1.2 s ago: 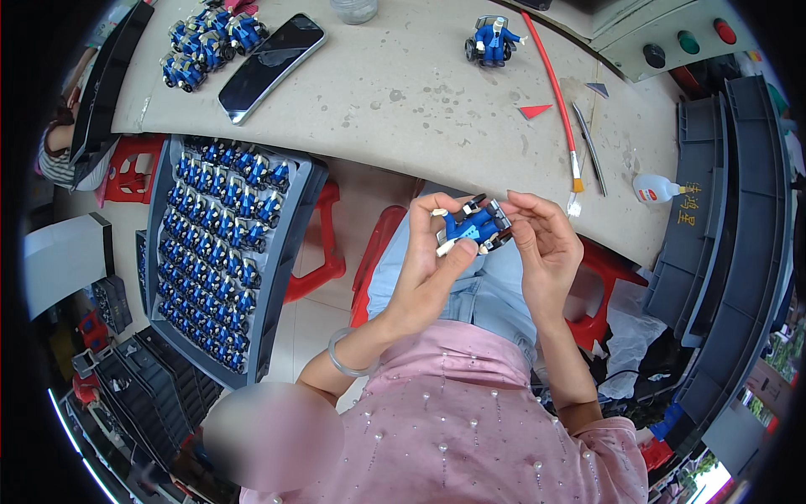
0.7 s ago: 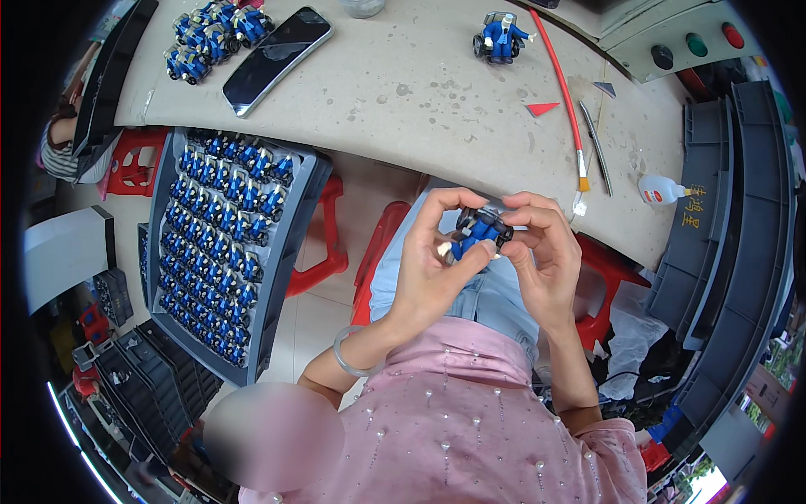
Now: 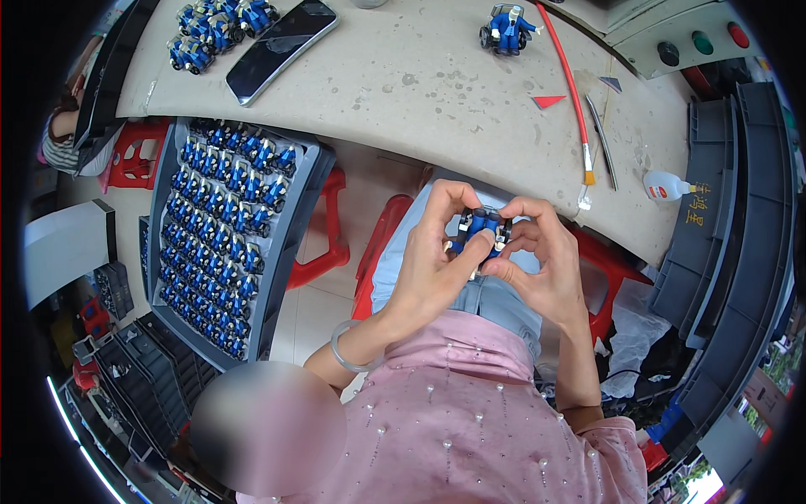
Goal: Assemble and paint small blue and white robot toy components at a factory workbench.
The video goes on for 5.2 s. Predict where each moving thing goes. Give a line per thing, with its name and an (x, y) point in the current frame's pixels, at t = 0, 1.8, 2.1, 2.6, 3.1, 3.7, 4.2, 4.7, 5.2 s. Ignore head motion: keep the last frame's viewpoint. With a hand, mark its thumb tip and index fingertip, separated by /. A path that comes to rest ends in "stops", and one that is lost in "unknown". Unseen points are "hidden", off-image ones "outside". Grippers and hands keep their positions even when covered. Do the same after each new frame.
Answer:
blue and white wheelchair toy figure: (481, 234) (505, 237) (510, 225) (514, 232) (523, 238) (514, 229) (496, 223) (508, 209) (502, 204)
left hand: (487, 235)/(476, 208) (504, 251)/(492, 193) (505, 246)/(500, 188) (499, 249)/(507, 190) (505, 256)/(517, 205) (509, 240)/(493, 188) (482, 217)/(476, 180) (481, 214)/(488, 184) (489, 219)/(490, 181)
right hand: (481, 269)/(505, 214) (513, 260)/(528, 221) (514, 262)/(541, 222) (542, 246)/(503, 193) (548, 245)/(506, 195) (567, 244)/(522, 184) (491, 277)/(509, 198) (487, 254)/(528, 190) (481, 245)/(528, 191)

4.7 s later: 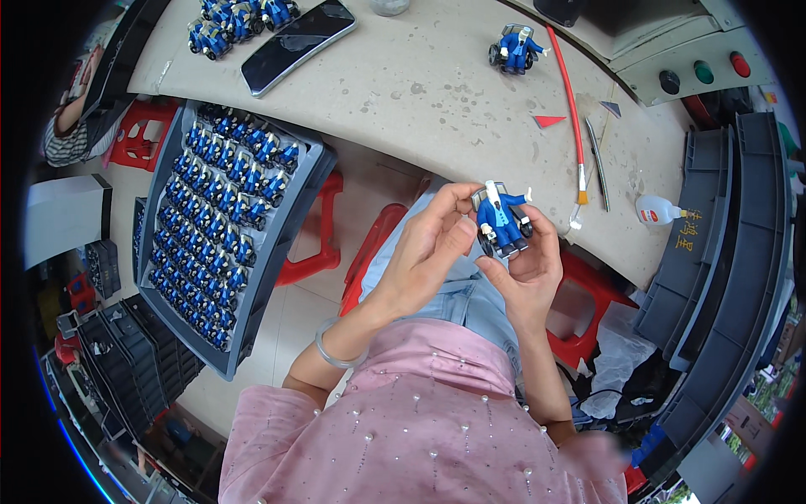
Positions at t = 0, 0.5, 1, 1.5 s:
blue and white wheelchair toy figure: (501, 220) (496, 215) (490, 221) (478, 225)
left hand: (475, 223)/(484, 196) (482, 228)/(485, 193) (494, 240)/(498, 190) (468, 230)/(489, 179)
right hand: (477, 263)/(521, 204) (472, 254)/(521, 205) (496, 254)/(509, 222) (526, 244)/(548, 216)

